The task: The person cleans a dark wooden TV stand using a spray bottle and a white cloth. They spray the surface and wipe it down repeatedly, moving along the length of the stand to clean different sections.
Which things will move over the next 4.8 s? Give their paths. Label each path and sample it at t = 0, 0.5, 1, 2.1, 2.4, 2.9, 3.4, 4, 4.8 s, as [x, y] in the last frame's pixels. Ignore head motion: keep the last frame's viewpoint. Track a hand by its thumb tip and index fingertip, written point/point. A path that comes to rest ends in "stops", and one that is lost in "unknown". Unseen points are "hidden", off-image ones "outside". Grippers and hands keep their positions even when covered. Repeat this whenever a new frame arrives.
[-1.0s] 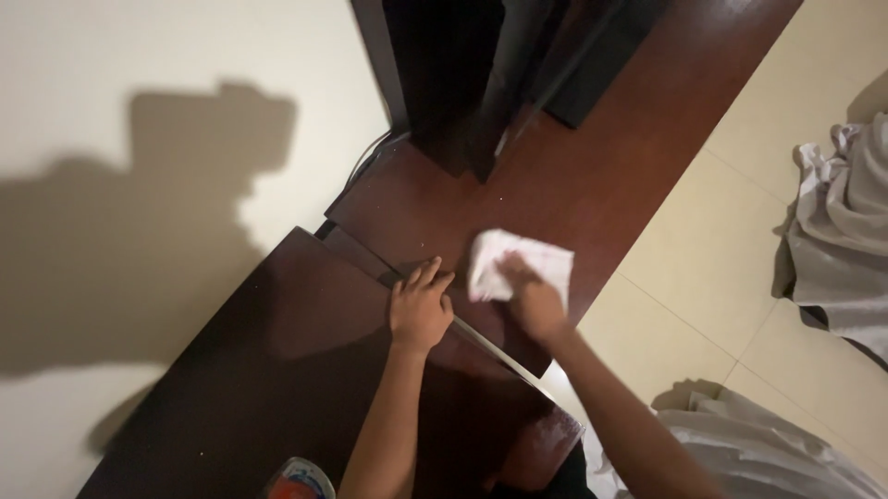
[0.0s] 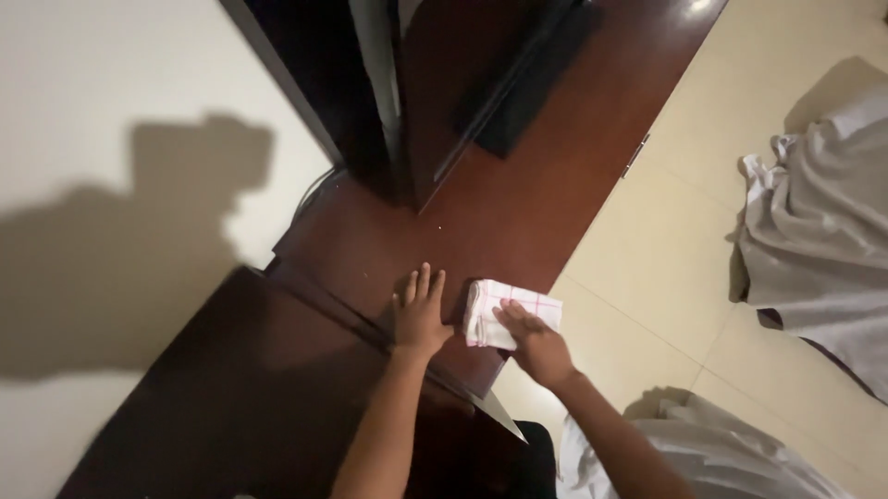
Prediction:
white cloth with pink checks: [511, 315] [513, 186] [540, 261] [535, 218] [527, 185] [530, 183] [547, 155] [548, 156] [540, 210]
left hand: [460, 332]/[440, 267] [474, 325]/[440, 266] [470, 335]/[444, 272] [501, 234]/[509, 204] [498, 207]/[501, 175] [499, 198]/[506, 163] [514, 189]/[506, 159] [513, 191]/[509, 160] [492, 208]/[487, 176]
right hand: [508, 345]/[499, 307] [516, 211]/[498, 180] [537, 289]/[520, 256] [528, 247]/[518, 212] [528, 217]/[510, 181] [534, 208]/[515, 178] [536, 185]/[531, 149] [538, 188]/[531, 153] [530, 235]/[526, 206]

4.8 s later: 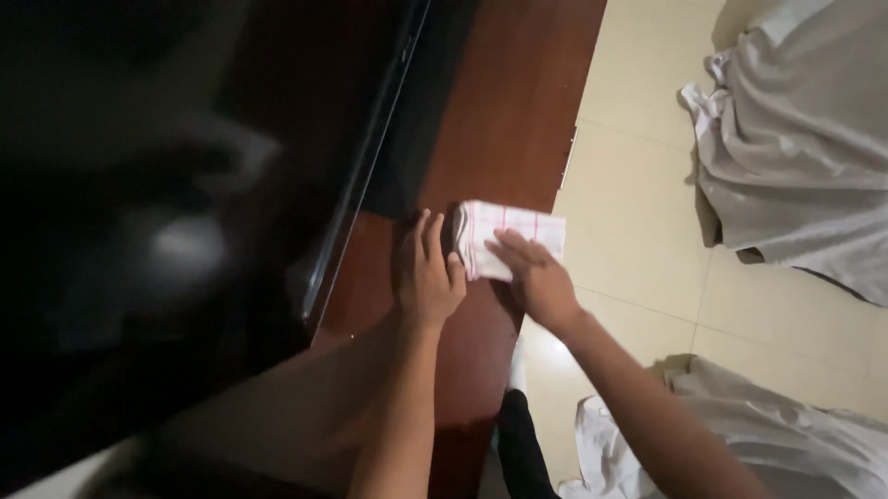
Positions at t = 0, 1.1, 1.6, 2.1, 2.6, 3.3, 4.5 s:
white cloth with pink checks: [509, 243] [506, 169] [521, 181] [557, 196] [576, 112] [571, 113] outside
left hand: [452, 255]/[437, 214] [465, 258]/[433, 208] [481, 234]/[449, 187] [507, 243]/[482, 192] [526, 178]/[505, 134] [538, 164]/[512, 124] [605, 16]/outside
right hand: [504, 274]/[491, 242] [503, 210]/[489, 175] [519, 224]/[500, 186] [552, 236]/[541, 201] [568, 154]/[559, 116] [572, 156]/[553, 117] [619, 12]/outside

